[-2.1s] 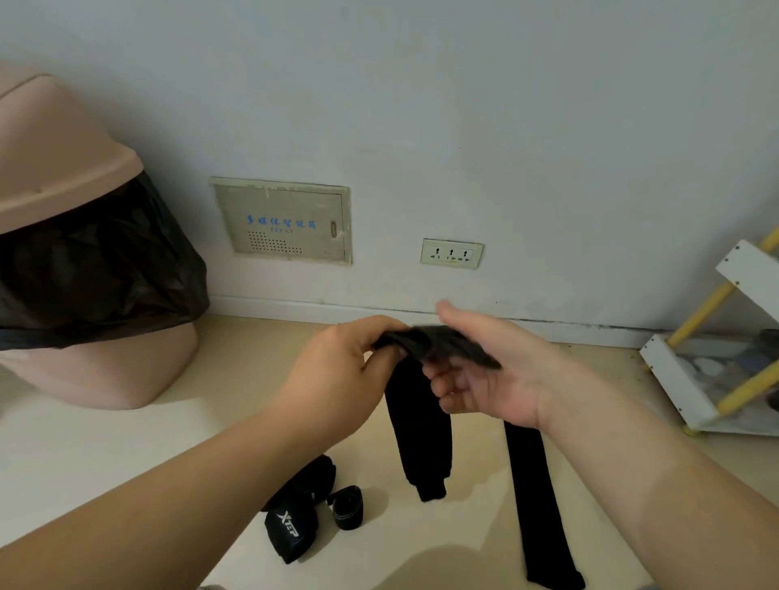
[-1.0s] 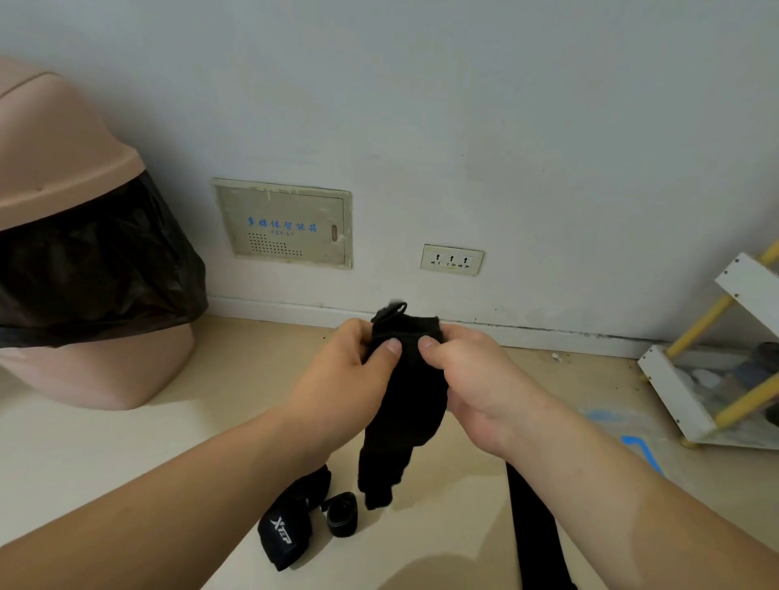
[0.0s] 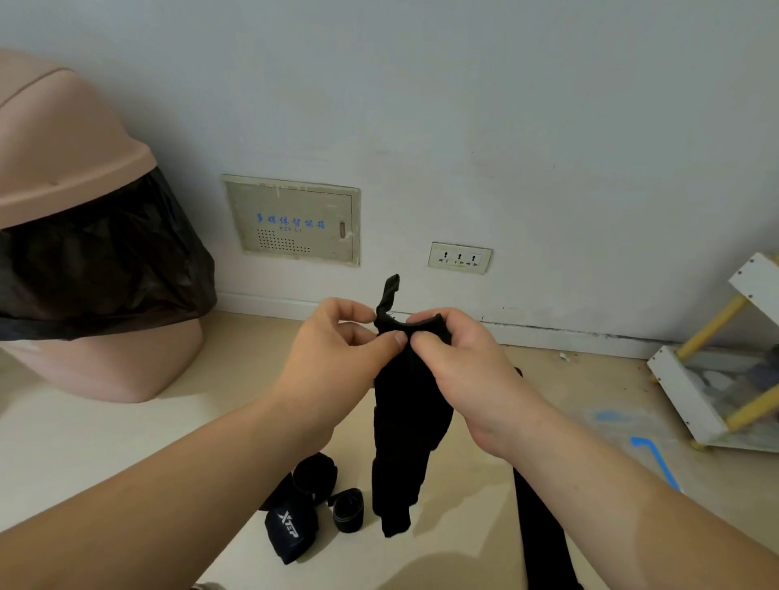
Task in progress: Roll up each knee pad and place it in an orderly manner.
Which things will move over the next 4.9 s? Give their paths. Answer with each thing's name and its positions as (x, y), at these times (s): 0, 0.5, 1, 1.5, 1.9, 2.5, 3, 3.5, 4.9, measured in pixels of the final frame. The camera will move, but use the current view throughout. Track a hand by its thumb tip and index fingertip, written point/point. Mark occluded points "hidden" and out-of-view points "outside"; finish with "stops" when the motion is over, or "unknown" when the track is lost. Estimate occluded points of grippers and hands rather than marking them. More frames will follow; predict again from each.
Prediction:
black knee wrap: (408, 420) (404, 444) (408, 420) (391, 435) (383, 432) (420, 433) (385, 423) (417, 437) (411, 438)
left hand: (396, 337)/(377, 323) (390, 346)/(417, 331) (387, 345)/(414, 343) (391, 314)/(400, 325) (390, 320)/(374, 291) (402, 347)/(421, 339) (386, 339)/(406, 317) (396, 356)/(411, 339) (374, 363)/(409, 337)
right hand: (414, 337)/(403, 323) (426, 354)/(411, 333) (419, 347)/(398, 331) (408, 338)/(402, 323) (410, 339)/(404, 318) (422, 337)/(413, 331) (414, 313)/(408, 323) (416, 354)/(400, 349) (406, 353)/(392, 338)

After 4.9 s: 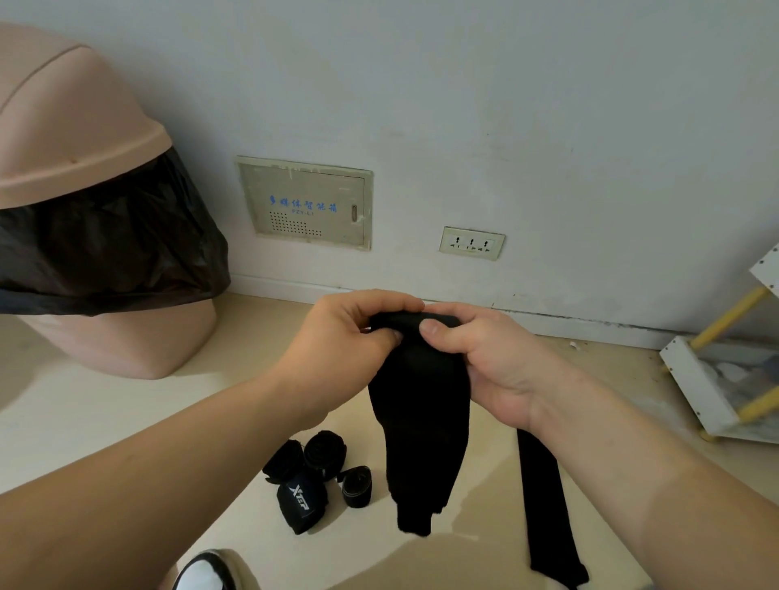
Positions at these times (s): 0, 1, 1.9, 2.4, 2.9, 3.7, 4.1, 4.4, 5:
black knee wrap: (422, 414) (398, 400) (403, 393) (401, 394) (396, 381) (397, 369) (400, 382) (401, 373) (400, 383)
left hand: (387, 340)/(422, 314) (397, 288)/(397, 276) (399, 298)/(408, 277) (398, 279)/(426, 318) (401, 311)/(400, 296) (391, 285)/(403, 297) (391, 270)/(402, 288) (400, 297)/(400, 300) (410, 317)/(401, 299)
right hand: (418, 331)/(405, 316) (410, 314)/(400, 293) (416, 314)/(410, 294) (415, 327)/(406, 308) (410, 301)/(399, 312) (408, 304)/(393, 289) (403, 283)/(396, 266) (421, 269)/(392, 292) (415, 298)/(393, 314)

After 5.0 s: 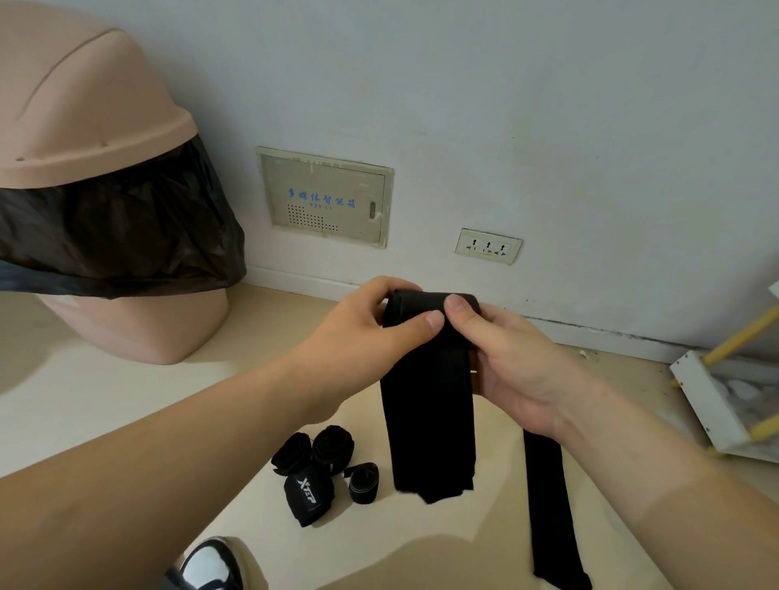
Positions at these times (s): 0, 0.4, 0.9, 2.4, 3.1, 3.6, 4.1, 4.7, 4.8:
black knee wrap: (427, 383) (417, 411) (438, 382) (426, 359) (427, 346) (442, 335) (436, 327) (450, 309) (452, 307)
left hand: (443, 318)/(433, 300) (430, 290)/(443, 316) (446, 288)/(449, 298) (434, 299)/(423, 284) (429, 274)/(419, 303) (442, 262)/(430, 284) (377, 266)/(417, 305) (435, 318)/(415, 337) (430, 325)/(414, 343)
right hand: (446, 299)/(421, 314) (432, 333)/(434, 305) (460, 280)/(433, 286) (444, 282)/(415, 319) (439, 298)/(417, 305) (451, 257)/(411, 302) (452, 280)/(427, 312) (460, 286)/(461, 284) (462, 287)/(464, 284)

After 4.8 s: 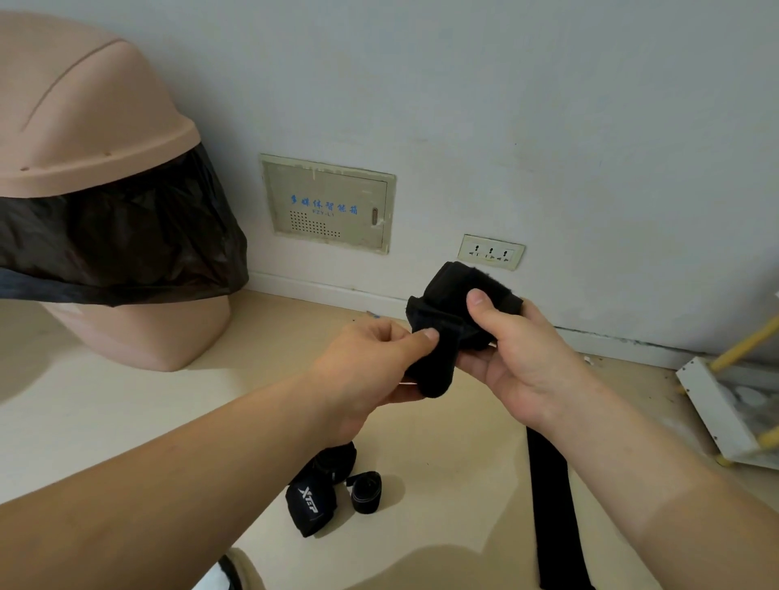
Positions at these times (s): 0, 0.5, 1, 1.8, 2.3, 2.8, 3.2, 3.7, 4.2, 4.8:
black knee wrap: (455, 316) (447, 312) (410, 336) (449, 338) (458, 359) (447, 383) (449, 401) (427, 452) (386, 429) (371, 455)
left hand: (433, 335)/(417, 353) (420, 336)/(410, 313) (433, 317)/(400, 309) (430, 336)/(435, 319) (427, 350)/(438, 351) (471, 372)/(442, 379) (486, 419)/(441, 395) (451, 455)/(418, 433) (394, 439)/(372, 424) (451, 472)/(445, 446)
right hand: (465, 296)/(467, 293) (444, 319)/(471, 289) (427, 330)/(439, 308) (442, 342)/(431, 322) (437, 368)/(435, 340) (419, 397)/(450, 351) (438, 461)/(455, 370) (465, 464)/(453, 436) (410, 453)/(406, 446) (520, 504)/(521, 502)

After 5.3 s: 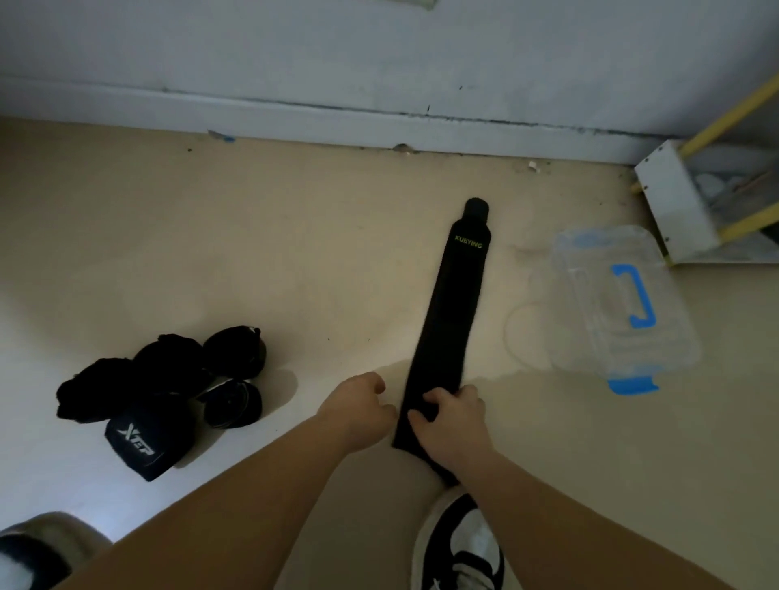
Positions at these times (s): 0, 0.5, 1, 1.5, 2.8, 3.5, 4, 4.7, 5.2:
black knee wrap: (447, 331) (397, 357) (388, 343) (265, 192) (140, 355) (159, 392) (158, 359) (127, 456) (139, 351)
left hand: (389, 405)/(378, 382) (368, 425)/(369, 429) (360, 386)/(372, 355) unknown
right hand: (411, 409)/(422, 403) (386, 384)/(374, 420) (391, 278)/(391, 292) unknown

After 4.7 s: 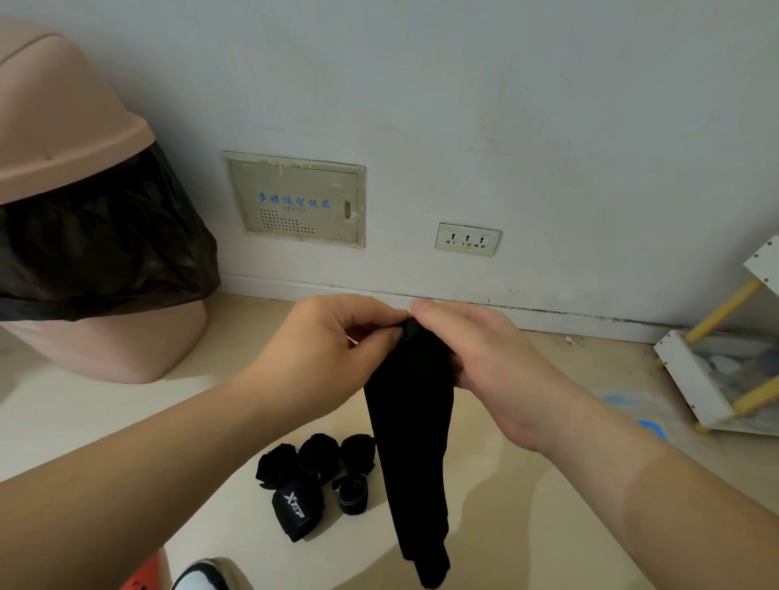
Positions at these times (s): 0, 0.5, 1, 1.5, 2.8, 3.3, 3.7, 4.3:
black knee wrap: (411, 438) (407, 410) (400, 434) (417, 411) (435, 409) (408, 379) (398, 407) (403, 376)
left hand: (390, 334)/(420, 328) (402, 329)/(404, 321) (394, 330)/(415, 325) (397, 335)/(405, 320) (398, 309)/(417, 317) (394, 312)/(397, 301) (393, 324)/(401, 309) (392, 327)/(401, 305)
right hand: (417, 313)/(401, 341) (433, 318)/(409, 320) (422, 294)/(397, 331) (415, 320)/(404, 322) (424, 320)/(422, 305) (415, 284)/(395, 313) (417, 295)/(398, 325) (412, 330)/(410, 284)

